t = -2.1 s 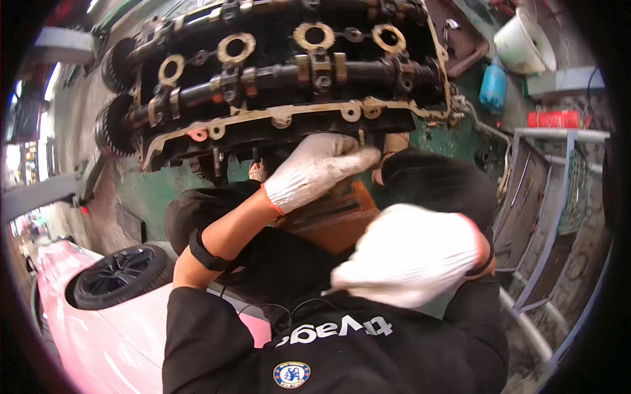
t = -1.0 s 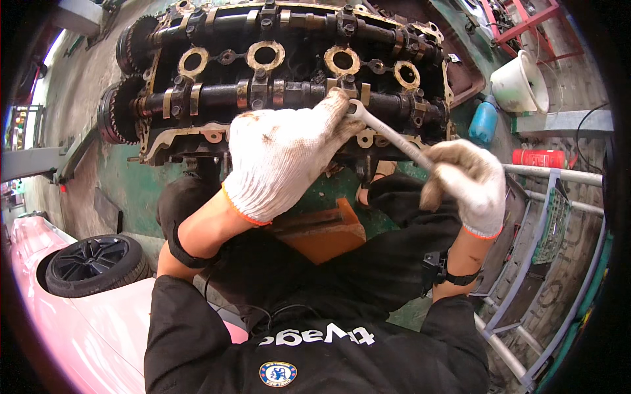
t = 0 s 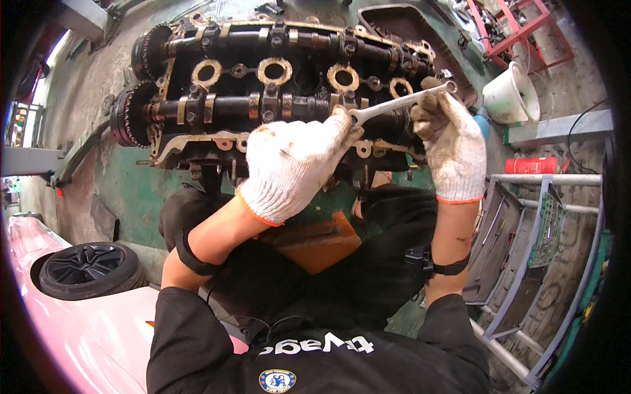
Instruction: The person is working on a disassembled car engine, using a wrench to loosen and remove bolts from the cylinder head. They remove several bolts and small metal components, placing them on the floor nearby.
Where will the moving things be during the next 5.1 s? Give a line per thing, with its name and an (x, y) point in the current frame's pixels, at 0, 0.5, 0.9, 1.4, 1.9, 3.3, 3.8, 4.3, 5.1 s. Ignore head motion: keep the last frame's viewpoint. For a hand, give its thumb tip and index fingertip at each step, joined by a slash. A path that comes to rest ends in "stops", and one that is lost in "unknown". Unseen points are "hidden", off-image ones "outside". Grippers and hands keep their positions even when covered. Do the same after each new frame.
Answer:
silver combination wrench: (401, 101) (375, 75) (291, 106) (281, 125) (365, 208) (391, 166) (387, 149) (385, 156) (384, 156)
left hand: (344, 134)/(338, 121) (348, 142)/(344, 130) (346, 159)/(340, 147) (336, 178)/(337, 151) (311, 220)/(321, 206) (319, 141)/(342, 112) (335, 138)/(351, 115) (333, 156)/(355, 125) (336, 147)/(358, 118)
right hand: (449, 92)/(428, 86) (380, 59)/(368, 55) (298, 109)/(306, 101) (292, 143)/(308, 132) (326, 202)/(343, 182) (393, 177)/(377, 142) (502, 242)/(511, 204) (475, 274)/(485, 244) (467, 285)/(482, 255)

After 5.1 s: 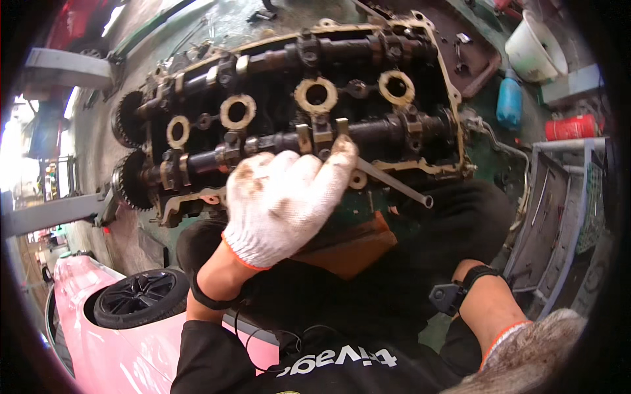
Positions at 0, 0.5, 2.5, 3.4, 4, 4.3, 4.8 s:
silver combination wrench: (386, 179) (384, 178) (389, 180) (401, 184) (382, 197) (374, 207) (347, 215)
left hand: (327, 179)/(346, 140) (331, 169)/(349, 142) (341, 165)/(356, 135) (339, 191)/(352, 155) (334, 166)/(318, 151) (320, 170)/(306, 161) (311, 163)/(310, 136)

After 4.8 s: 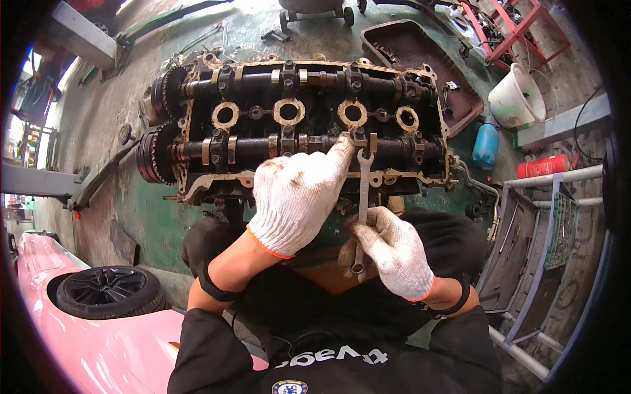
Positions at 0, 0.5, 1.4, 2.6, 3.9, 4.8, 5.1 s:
silver combination wrench: (363, 210) (362, 217) (416, 131) (409, 171) (344, 71) (407, 173) (417, 135)
left hand: (340, 164)/(343, 143) (343, 173)/(352, 144) (367, 168)/(353, 161) (367, 169)/(354, 162) (378, 169)/(374, 160) (369, 214)/(374, 202) (358, 217)/(359, 211)
right hand: (355, 227)/(349, 232) (355, 228)/(347, 230) (435, 114)/(421, 112) (432, 166)/(421, 159) (342, 84)/(357, 82) (427, 185)/(415, 170) (445, 108)/(421, 122)

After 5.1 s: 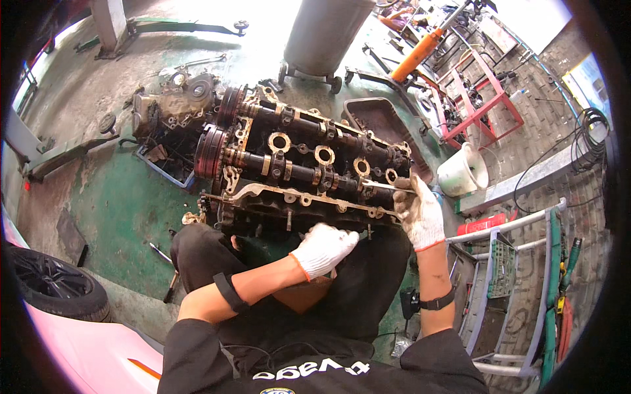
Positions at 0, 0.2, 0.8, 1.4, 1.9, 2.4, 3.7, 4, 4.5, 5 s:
silver combination wrench: (396, 188) (414, 197) (399, 208) (391, 161) (397, 211) (396, 209) (431, 173) (429, 185) (430, 189) (423, 188)
left hand: (342, 247)/(344, 242) (343, 238)/(338, 236) (347, 235)/(337, 235) (339, 234)/(335, 233) (338, 236)/(334, 235) (341, 237)/(337, 235) (360, 198)/(351, 186) (357, 197)/(358, 178) (359, 199)/(358, 182) (362, 194)/(352, 181)
right hand: (418, 172)/(400, 179) (441, 188)/(418, 193) (424, 204)/(405, 206) (388, 155)/(383, 157) (385, 204)/(384, 197) (412, 219)/(402, 206) (442, 179)/(436, 172) (441, 192)/(435, 184) (440, 190)/(433, 184) (436, 190)/(426, 184)

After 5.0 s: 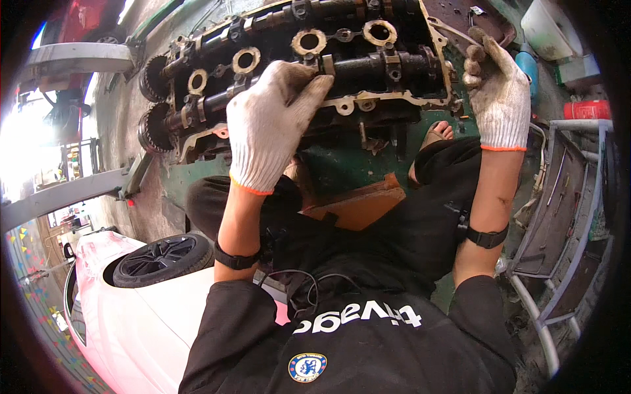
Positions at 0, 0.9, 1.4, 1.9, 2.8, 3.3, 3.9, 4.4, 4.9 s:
silver combination wrench: (469, 39) (503, 58) (473, 42) (460, 33) (459, 35) (459, 35) (473, 45) (475, 43) (467, 32)
left hand: (324, 82)/(307, 69) (314, 90)/(306, 71) (325, 85)/(311, 70) (328, 86)/(315, 74) (331, 86)/(318, 73) (338, 90)/(323, 68) (349, 83)/(322, 85) (347, 93)/(332, 63) (351, 76)/(332, 81)
right hand: (494, 42)/(473, 32) (525, 67)/(510, 56) (497, 44)/(477, 35) (481, 32)/(465, 26) (483, 36)/(465, 27) (482, 39)/(467, 29) (492, 47)/(477, 35) (489, 44)/(476, 36) (483, 34)/(473, 26)

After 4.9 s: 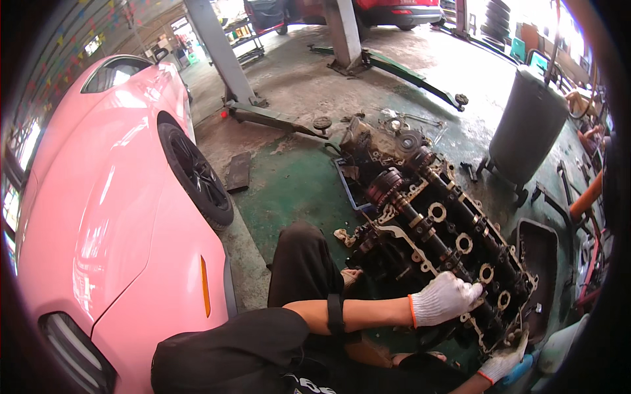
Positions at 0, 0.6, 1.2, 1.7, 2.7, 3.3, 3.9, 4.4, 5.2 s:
silver combination wrench: (522, 323) (521, 325) (520, 326) (520, 324) hidden hidden (529, 352) (422, 313) (448, 308)
left hand: (475, 302)/(468, 294) (469, 304)/(469, 292) (475, 302)/(467, 293) (476, 306)/(472, 295) (478, 302)/(473, 293) (486, 282)/(476, 299) (449, 321)/(448, 321) (444, 260)/(447, 253) (455, 272)/(448, 269)
right hand: (527, 331)/(527, 323) (526, 329)/(526, 322) (526, 333)/(524, 329) (527, 333)/(527, 326) (528, 333)/(528, 326) (526, 332)/(525, 322) (532, 363)/(534, 347) (418, 328)/(434, 307) (434, 321)/(451, 308)

